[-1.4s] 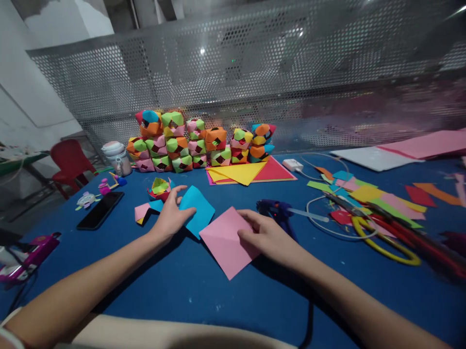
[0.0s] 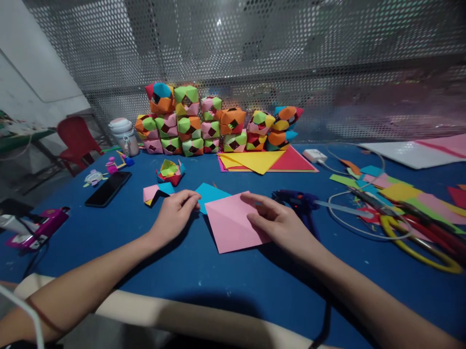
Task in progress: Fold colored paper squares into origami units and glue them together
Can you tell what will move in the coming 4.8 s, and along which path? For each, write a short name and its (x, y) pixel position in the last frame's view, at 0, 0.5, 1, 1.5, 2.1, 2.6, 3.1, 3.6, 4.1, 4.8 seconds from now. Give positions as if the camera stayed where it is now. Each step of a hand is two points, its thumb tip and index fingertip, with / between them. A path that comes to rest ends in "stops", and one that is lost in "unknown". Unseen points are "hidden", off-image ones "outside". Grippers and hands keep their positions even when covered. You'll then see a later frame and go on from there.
pink paper square: (236, 223) (234, 233) (230, 220) (226, 217) (233, 224) (232, 249) (229, 258) (230, 257) (232, 257) (235, 259)
left hand: (199, 198)/(203, 203) (211, 218)/(212, 218) (208, 218)/(210, 212) (204, 214)/(207, 210) (208, 214)/(207, 210) (209, 235)/(214, 237) (202, 239)/(209, 246) (202, 240)/(210, 247) (203, 240)/(209, 248) (227, 258)/(223, 260)
right hand: (249, 214)/(240, 198) (244, 227)/(241, 196) (253, 218)/(244, 204) (262, 220)/(251, 203) (249, 226)/(253, 238) (248, 241)/(237, 236) (244, 261)/(237, 258) (246, 265)/(242, 265) (251, 268)/(246, 268) (252, 268)/(247, 270)

